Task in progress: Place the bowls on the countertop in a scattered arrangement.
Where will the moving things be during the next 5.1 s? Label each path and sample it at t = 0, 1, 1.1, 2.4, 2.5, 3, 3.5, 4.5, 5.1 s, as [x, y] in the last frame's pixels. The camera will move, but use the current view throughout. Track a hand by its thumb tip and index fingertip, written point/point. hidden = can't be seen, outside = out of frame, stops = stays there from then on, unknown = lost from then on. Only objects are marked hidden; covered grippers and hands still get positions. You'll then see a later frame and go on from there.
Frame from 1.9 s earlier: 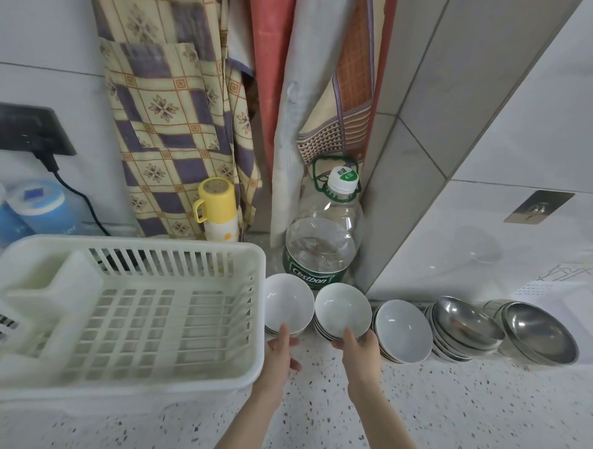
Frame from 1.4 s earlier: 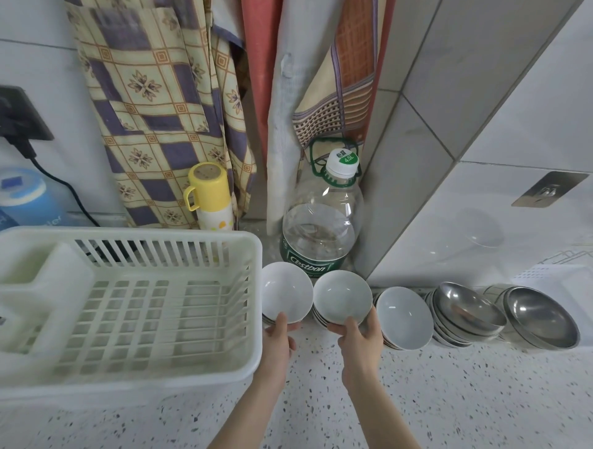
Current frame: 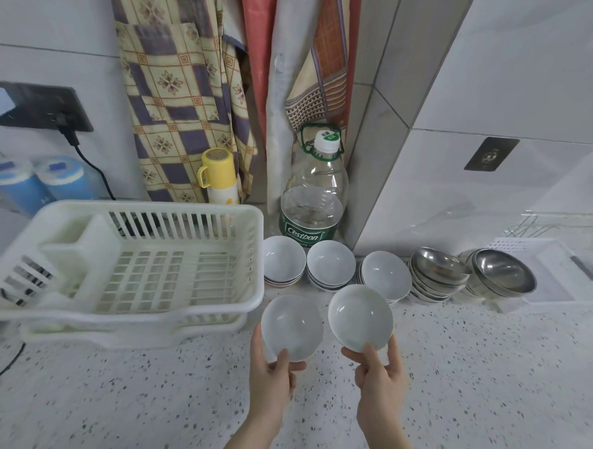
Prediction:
white ceramic bowl: [292, 327] [281, 321] [282, 320] [283, 313] [283, 314] stops
greenish-white ceramic bowl: [360, 318] [337, 319] stops
left hand: [284, 348]/[265, 316] [277, 341]/[260, 310] [279, 340]/[260, 310] [306, 338]/[270, 309] [303, 338]/[268, 312] [296, 348]/[265, 321] [287, 353]/[258, 321] [279, 271]/[254, 272] [278, 270]/[265, 260]
right hand: [365, 343]/[387, 322] [344, 343]/[357, 322] [344, 344]/[355, 322] [341, 340]/[357, 316] [339, 340]/[356, 317] [338, 341]/[354, 319] [365, 346]/[373, 337] [340, 282]/[332, 291] [340, 275]/[337, 277]

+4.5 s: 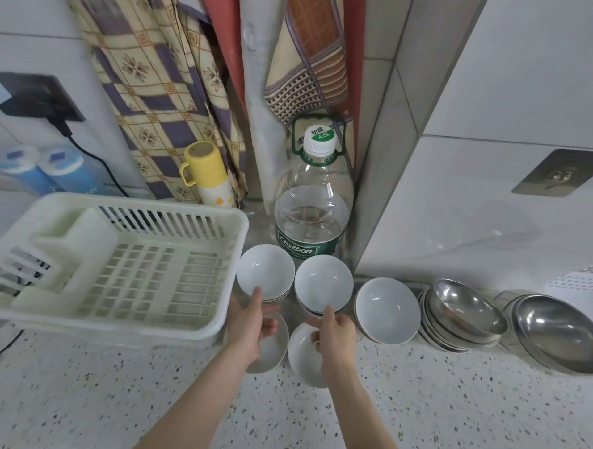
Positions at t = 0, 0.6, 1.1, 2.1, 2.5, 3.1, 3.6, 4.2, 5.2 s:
white ceramic bowl: [266, 271] [265, 271] [265, 271] [267, 328] [208, 390] [110, 399] [76, 390] [98, 381] [93, 373]
white ceramic bowl: [323, 283] [324, 283] [324, 284] [354, 339] [307, 390] [193, 407] [164, 395] [167, 387] [161, 388]
left hand: [260, 287]/[237, 282] [261, 284]/[250, 271] [259, 290]/[246, 268] [258, 354]/[248, 320] [201, 419]/[186, 391] [104, 432]/[85, 399] [62, 415]/[55, 379] [79, 402]/[74, 370] [89, 408]/[62, 367]
right hand: [328, 310]/[319, 318] [329, 302]/[329, 301] [334, 310]/[334, 300] [370, 380]/[367, 345] [332, 420]/[339, 381] [224, 431]/[229, 385] [177, 429]/[202, 389] [177, 419]/[203, 384] [161, 417]/[189, 389]

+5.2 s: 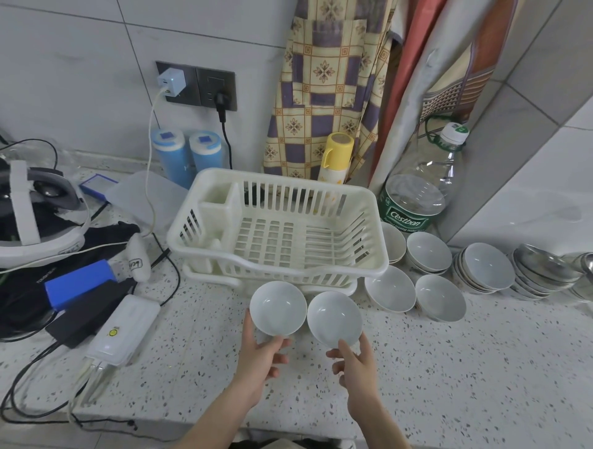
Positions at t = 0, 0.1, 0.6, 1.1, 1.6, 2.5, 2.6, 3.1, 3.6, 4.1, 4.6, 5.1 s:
cream ceramic bowl: [394, 243] [394, 243] [394, 243] [394, 243] [394, 243] [384, 240] [384, 241] [391, 239] [398, 234] [432, 252] [422, 327] [402, 340]
white ceramic bowl: [429, 252] [429, 252] [429, 252] [429, 252] [429, 252] [429, 251] [428, 251] [429, 251] [448, 244] [492, 270] [477, 326] [456, 348]
left hand: [286, 333]/[255, 303] [288, 333]/[256, 303] [275, 327]/[252, 307] [347, 314]/[359, 312] [406, 280]/[399, 270] [383, 258]/[373, 253] [382, 261]/[373, 253] [382, 265]/[374, 240] [391, 258]/[385, 235] [420, 277]/[416, 247] [409, 350]/[395, 316] [389, 367]/[376, 330]
right hand: [339, 342]/[349, 324] [339, 342]/[349, 324] [350, 339]/[365, 325] [441, 318]/[434, 313] [473, 278]/[467, 276] [440, 271]/[430, 278] [439, 274]/[429, 277] [442, 267]/[433, 266] [462, 262]/[460, 245] [504, 296]/[503, 274] [500, 352]/[490, 332] [484, 371]/[470, 354]

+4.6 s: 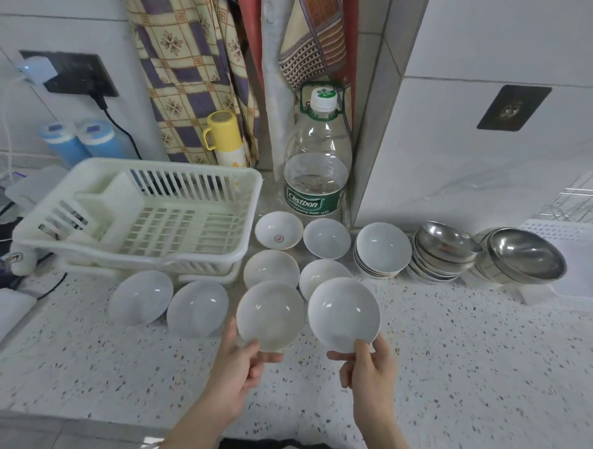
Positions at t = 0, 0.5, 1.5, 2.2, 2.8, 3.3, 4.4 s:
cream ceramic bowl: [271, 316] [259, 330] [256, 334] stops
white ceramic bowl: [344, 314] [328, 338] [321, 344] [320, 343] [320, 343] [325, 342] [325, 342]
left hand: [258, 340]/[250, 305] [244, 358]/[239, 319] [245, 360]/[240, 329] [248, 358]/[243, 335] [248, 355]/[234, 326] [213, 357]/[212, 351] [366, 260]/[355, 236]
right hand: [358, 343]/[350, 321] [347, 363]/[337, 344] [339, 367]/[331, 348] [334, 358]/[333, 345] [336, 356]/[350, 351] [377, 381]/[378, 381] [436, 294]/[430, 290]

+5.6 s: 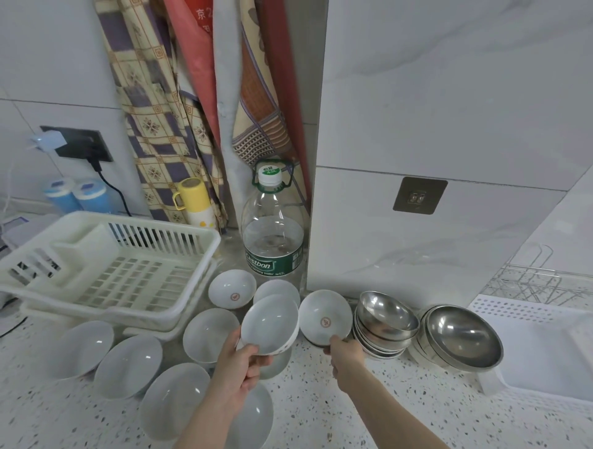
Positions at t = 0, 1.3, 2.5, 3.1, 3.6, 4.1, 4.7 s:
bluish-white ceramic bowl: [271, 324] [285, 402] [256, 400] [263, 423] [308, 444] outside outside
white bowl with red emblem: [325, 317] [367, 403] [318, 382] [316, 378] stops
left hand: [256, 351]/[257, 326] [257, 430]/[259, 385] [232, 429]/[228, 385] outside/[235, 405] outside/[281, 416] outside/[285, 431] outside/[280, 415]
right hand: [334, 345]/[327, 348] [373, 441]/[369, 426] [326, 407]/[327, 392] [327, 396]/[333, 389] [354, 427]/[339, 443] outside outside

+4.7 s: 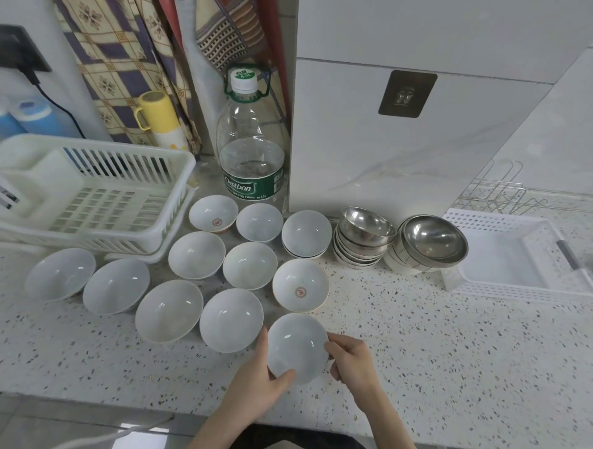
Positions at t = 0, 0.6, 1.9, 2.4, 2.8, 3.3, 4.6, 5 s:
white bowl with red outer pattern: [307, 232] [307, 232] [309, 232] [308, 233] [305, 230] [299, 230] [269, 294] [266, 301]
small stainless steel bowl: [367, 226] [367, 226] [367, 226] [366, 225] [366, 226] [366, 224] [358, 300] [360, 294]
left hand: [297, 368]/[269, 315] [293, 381]/[268, 316] [294, 225]/[281, 221] [283, 223]/[283, 220] [278, 226]/[280, 226] [274, 244]/[279, 238] [243, 311]/[250, 297] [239, 319]/[247, 306]
right hand: [329, 349]/[311, 342] [322, 346]/[303, 338] [389, 233]/[377, 247] [389, 230]/[383, 255] [382, 226]/[383, 243] [382, 229]/[387, 230] [374, 328]/[385, 310] [371, 325]/[385, 307]

